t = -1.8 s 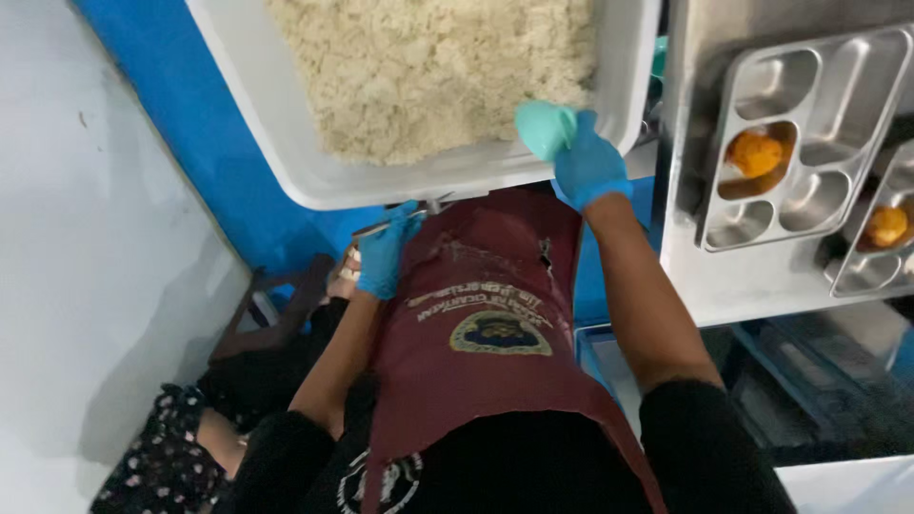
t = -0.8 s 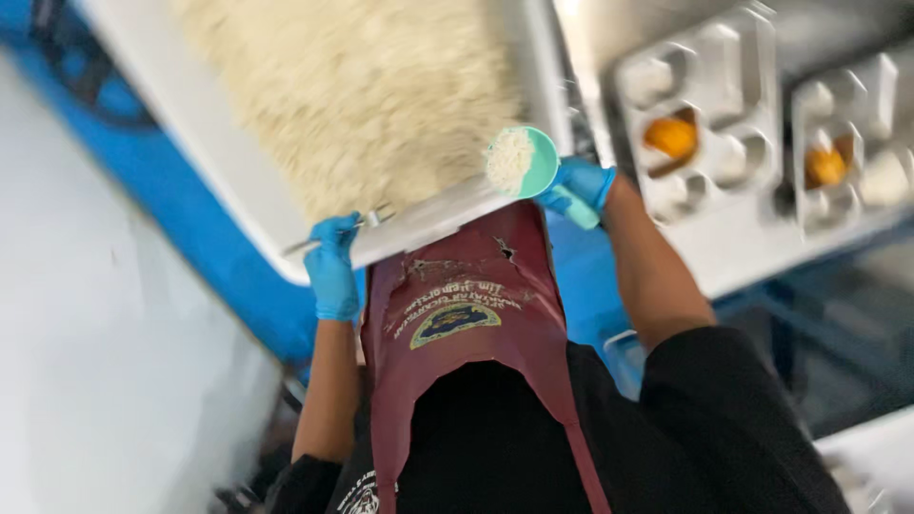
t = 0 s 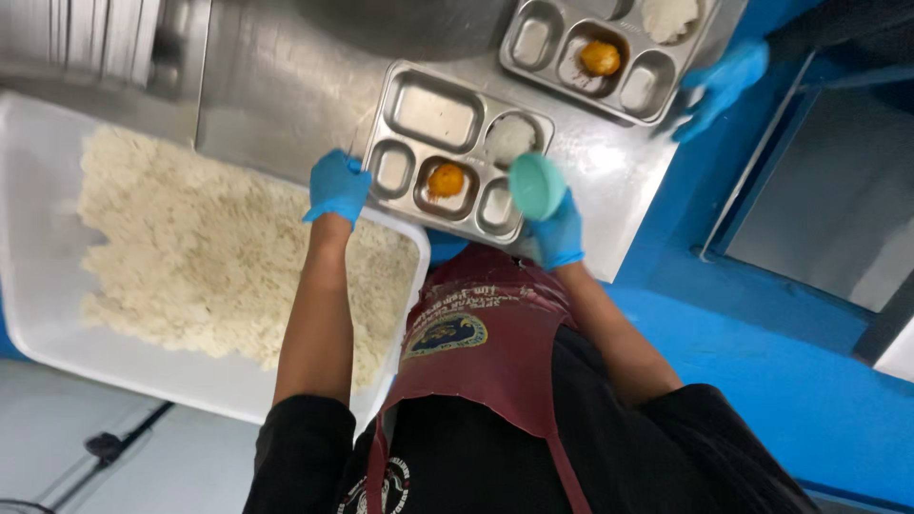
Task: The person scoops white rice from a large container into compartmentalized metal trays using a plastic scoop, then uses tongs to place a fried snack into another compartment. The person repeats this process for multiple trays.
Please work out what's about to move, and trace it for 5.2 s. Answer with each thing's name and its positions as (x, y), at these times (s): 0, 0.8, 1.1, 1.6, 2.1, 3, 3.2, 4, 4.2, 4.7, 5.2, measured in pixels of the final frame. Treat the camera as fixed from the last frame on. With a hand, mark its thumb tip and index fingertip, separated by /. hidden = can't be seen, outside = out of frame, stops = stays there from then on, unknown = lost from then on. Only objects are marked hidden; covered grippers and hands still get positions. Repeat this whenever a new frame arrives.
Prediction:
teal plastic scoop: (536, 186) (679, 163) (683, 110) (699, 137) (692, 139) (548, 174) (559, 158) (393, 283) (416, 290) (396, 283) (538, 132)
metal serving fork: (357, 163) (366, 177) (317, 127) outside outside (450, 246) (450, 259) (429, 447) (425, 440) (403, 324) (376, 179)
steel compartment tray: (457, 153) (576, 114) (581, 67) (606, 15) stops
steel compartment tray: hidden (447, 166) (459, 150) (459, 150) (459, 150) (468, 148) (474, 140) (465, 152) (465, 152) (465, 152) (461, 145)
left hand: (367, 163)/(357, 163) (369, 182)/(360, 145) (316, 107)/(338, 94) outside outside (460, 256)/(459, 243) (454, 277)/(464, 259) (445, 453)/(431, 451) (444, 453)/(430, 452) (331, 393)/(333, 385) (384, 187)/(370, 170)
right hand: (527, 203)/(547, 183) (640, 175)/(647, 161) (637, 129)/(653, 108) (674, 144)/(671, 134) (667, 149)/(664, 138) (542, 185)/(549, 170) (553, 174)/(561, 156) (380, 279)/(373, 264) (404, 281)/(403, 270) (418, 288)/(423, 290) (571, 149)/(570, 122)

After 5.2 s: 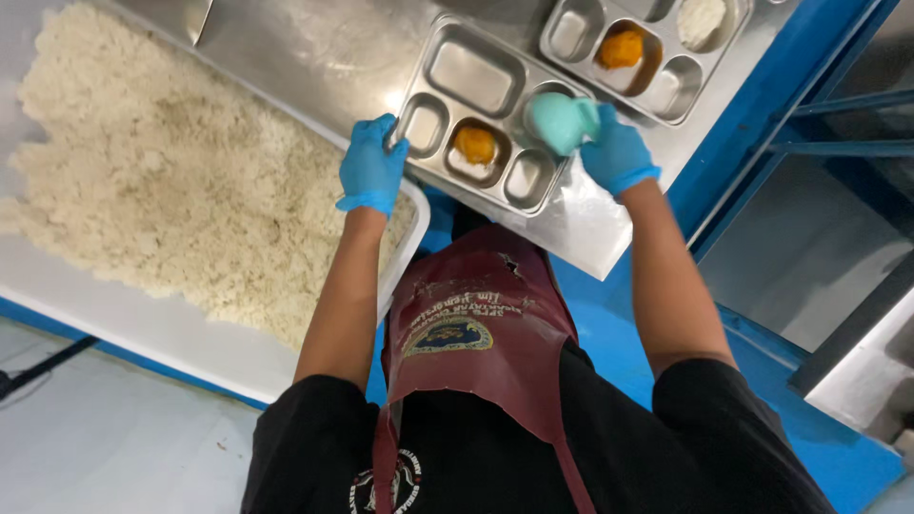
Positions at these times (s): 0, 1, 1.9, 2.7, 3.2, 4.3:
teal plastic scoop: (560, 123) (642, 230) (666, 165) (635, 149) (570, 250) (552, 276)
metal serving fork: (396, 131) (407, 133) (372, 164) (413, 222) (428, 218) outside
steel compartment tray: (493, 114) (560, 174) (588, 110) (593, 109) (582, 99) (582, 99)
steel compartment tray: hidden (452, 119) (460, 170) (501, 229) (510, 226) (488, 248)
left hand: (402, 141)/(391, 121) (423, 149)/(414, 105) (386, 161)/(376, 125) (428, 226)/(422, 194) (438, 223)/(435, 193) outside
right hand: (588, 145)/(592, 119) (595, 231)/(624, 199) (616, 168)/(637, 143) (623, 151)/(627, 143) (571, 256)/(569, 251) (548, 279)/(553, 265)

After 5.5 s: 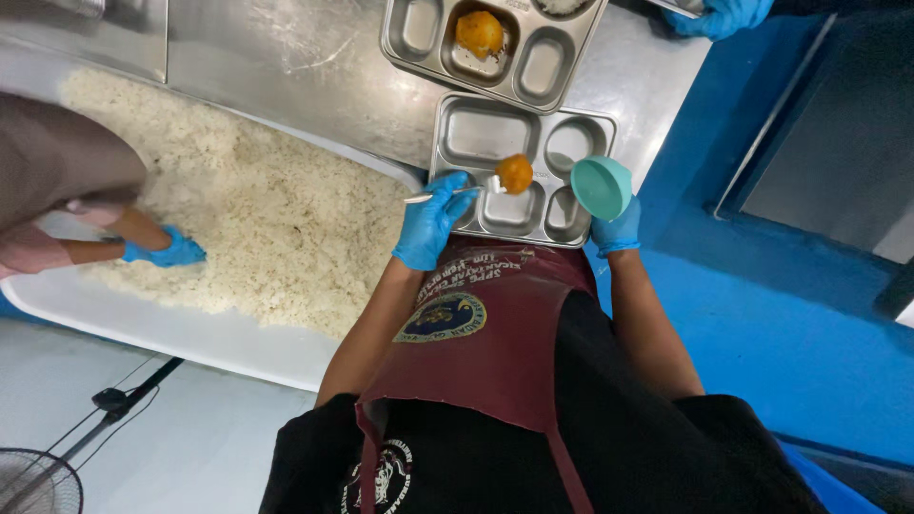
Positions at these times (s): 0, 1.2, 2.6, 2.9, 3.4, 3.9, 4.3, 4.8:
teal plastic scoop: (601, 187) (569, 51) (649, 125) (756, 91) (518, 193) (410, 225) (411, 206) (410, 235)
metal serving fork: (457, 191) (427, 193) (425, 159) (346, 284) (370, 315) (426, 350) (409, 354) (427, 354)
steel compartment tray: (493, 29) outside outside stops
steel compartment tray: (520, 168) (516, 173) (569, 79) outside stops
left hand: (448, 181)/(462, 173) (439, 187)/(425, 188) (414, 136)/(423, 121) (330, 277)/(342, 276) (360, 306)/(364, 302) (425, 352)/(424, 344) (409, 359)/(406, 352) (426, 354)/(424, 346)
right hand: (592, 189)/(590, 177) (579, 62)/(604, 24) (637, 144)/(637, 136) (707, 125)/(715, 109) (528, 206)/(527, 174) (396, 230)/(395, 211) (398, 188)/(411, 166) (397, 242)/(405, 225)

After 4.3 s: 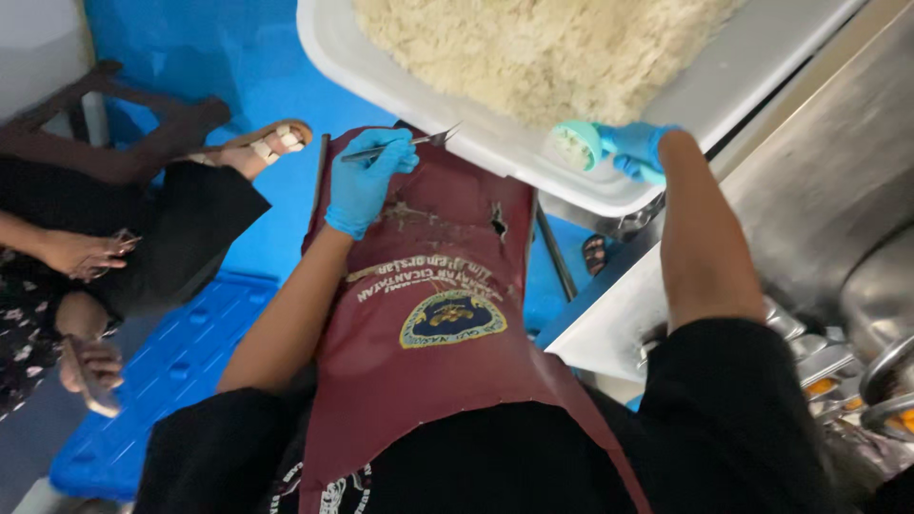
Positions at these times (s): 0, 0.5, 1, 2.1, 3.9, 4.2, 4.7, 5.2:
teal plastic scoop: (576, 144) (531, 124) (597, 137) (630, 357) (604, 375) (581, 368) (581, 312) (604, 321)
metal serving fork: (403, 144) (413, 179) (451, 72) (733, 249) outside outside (639, 207) (609, 178)
steel compartment tray: (729, 337) (729, 337) (729, 337) (700, 319) (843, 449) (843, 449) hidden hidden
left hand: (398, 148)/(402, 136) (415, 180)/(420, 171) (451, 69)/(454, 70) (727, 253)/(736, 243) outside outside (660, 205)/(641, 212) (630, 161)/(620, 173)
right hand: (612, 148)/(621, 158) (532, 110)/(540, 112) (603, 150)/(592, 167) (624, 344)/(629, 362) (602, 366)/(605, 362) (575, 358)/(578, 353) (577, 310)/(582, 315) (600, 316)/(607, 322)

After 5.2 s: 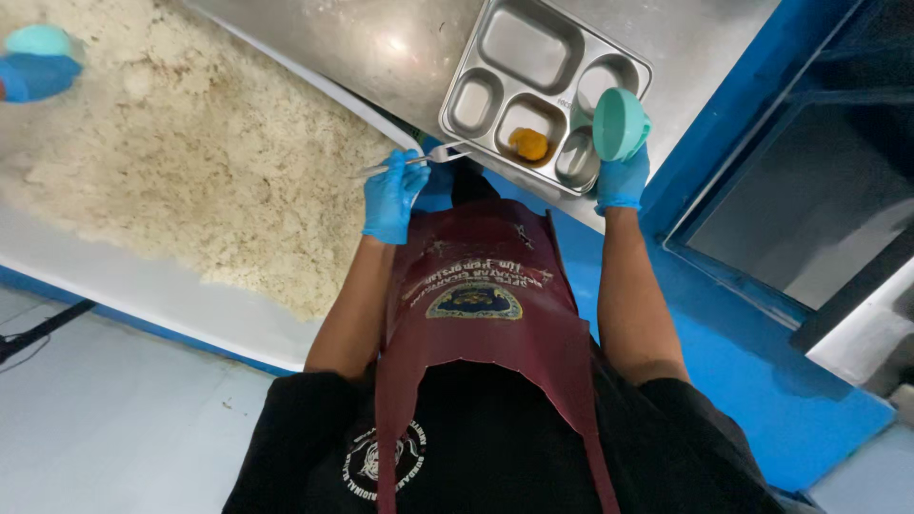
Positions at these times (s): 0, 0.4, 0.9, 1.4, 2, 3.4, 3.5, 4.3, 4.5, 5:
teal plastic scoop: (618, 124) (534, 150) (359, 200) (379, 212) (346, 199) (705, 47) (677, 51) hidden hidden hidden
metal serving fork: (414, 160) (337, 293) (409, 388) (388, 365) (235, 276) (446, 48) (425, 67) outside outside outside
left hand: (395, 147)/(414, 147) (324, 291)/(340, 282) (397, 396)/(404, 388) (376, 373)/(385, 362) (243, 266)/(266, 269) (463, 52)/(477, 56) (444, 67)/(458, 71) outside outside outside
right hand: (605, 134)/(624, 117) (546, 163)/(549, 137) (345, 197)/(346, 174) (363, 200)/(384, 191) (362, 185)/(374, 200) (675, 68)/(701, 48) (656, 64)/(678, 42) unknown

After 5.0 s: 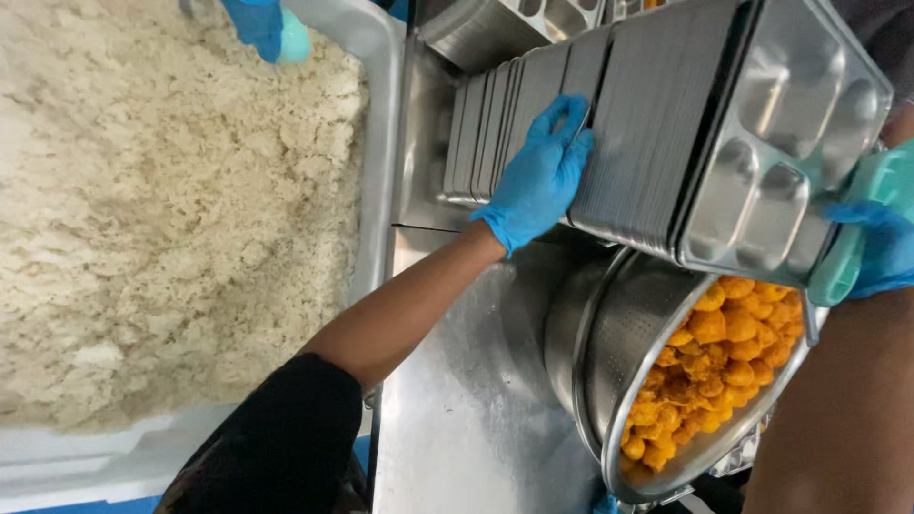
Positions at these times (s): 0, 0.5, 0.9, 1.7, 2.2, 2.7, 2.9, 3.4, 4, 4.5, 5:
teal plastic scoop: (883, 193) (886, 162) (792, 214) (653, 292) (695, 295) (743, 297) (706, 367) outside outside (531, 462) outside
metal serving fork: (583, 121) (584, 101) (593, 83) hidden hidden hidden hidden hidden hidden hidden hidden
stack of steel trays: (707, 143) (695, 133) (698, 130) (669, 149) (653, 155) (581, 227) (551, 316) (387, 501) (401, 474) (474, 456) (492, 465)
left hand: (590, 129)/(584, 91) (601, 110)/(588, 89) (602, 85)/(587, 73) outside/(576, 13) outside/(554, 23) (543, 42)/(558, 66) (497, 132)/(509, 149) (373, 355)/(373, 353) (366, 433)/(363, 404) outside/(381, 450) (405, 486)/(410, 415)
right hand: (829, 175)/(840, 155) (808, 118)/(818, 100) (787, 91)/(796, 73) (713, 205)/(718, 190) (681, 204)/(681, 191) (637, 268)/(633, 254) (578, 368)/(572, 355) (451, 501)/(439, 489) outside (512, 468)/(517, 456) (521, 489)/(517, 490)

